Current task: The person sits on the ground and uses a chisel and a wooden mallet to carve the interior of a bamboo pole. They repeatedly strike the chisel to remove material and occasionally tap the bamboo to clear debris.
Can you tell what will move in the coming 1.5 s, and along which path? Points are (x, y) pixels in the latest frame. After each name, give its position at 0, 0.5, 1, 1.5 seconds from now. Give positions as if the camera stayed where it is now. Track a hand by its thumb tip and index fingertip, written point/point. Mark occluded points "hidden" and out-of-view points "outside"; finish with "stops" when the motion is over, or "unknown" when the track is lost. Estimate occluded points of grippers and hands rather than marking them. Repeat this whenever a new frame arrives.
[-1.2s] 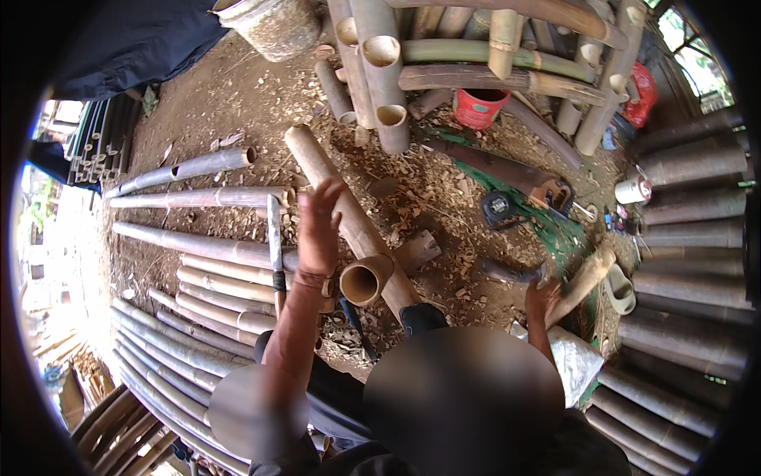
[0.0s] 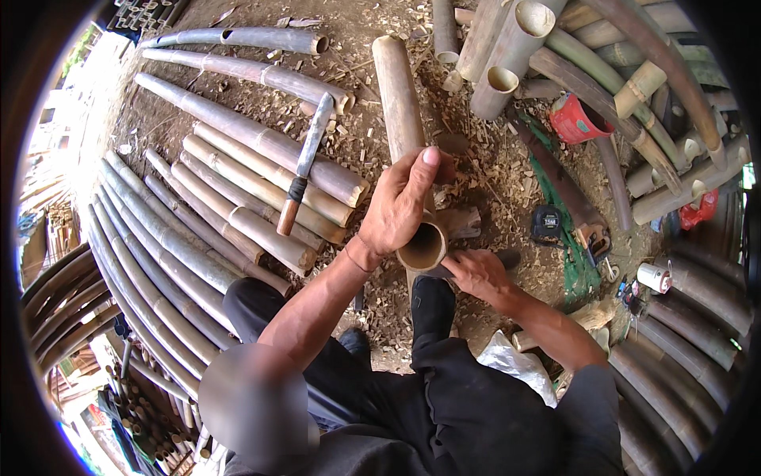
dark-handled carving knife with broad blade: (473, 264) (454, 261) (427, 299) (543, 286)
left hand: (433, 151)/(451, 164) (421, 151)/(435, 154) (439, 155)/(441, 159) (466, 215)/(467, 205)
right hand: (456, 269)/(439, 251) (456, 231)/(451, 241) (438, 264)/(431, 267) (534, 286)/(564, 287)

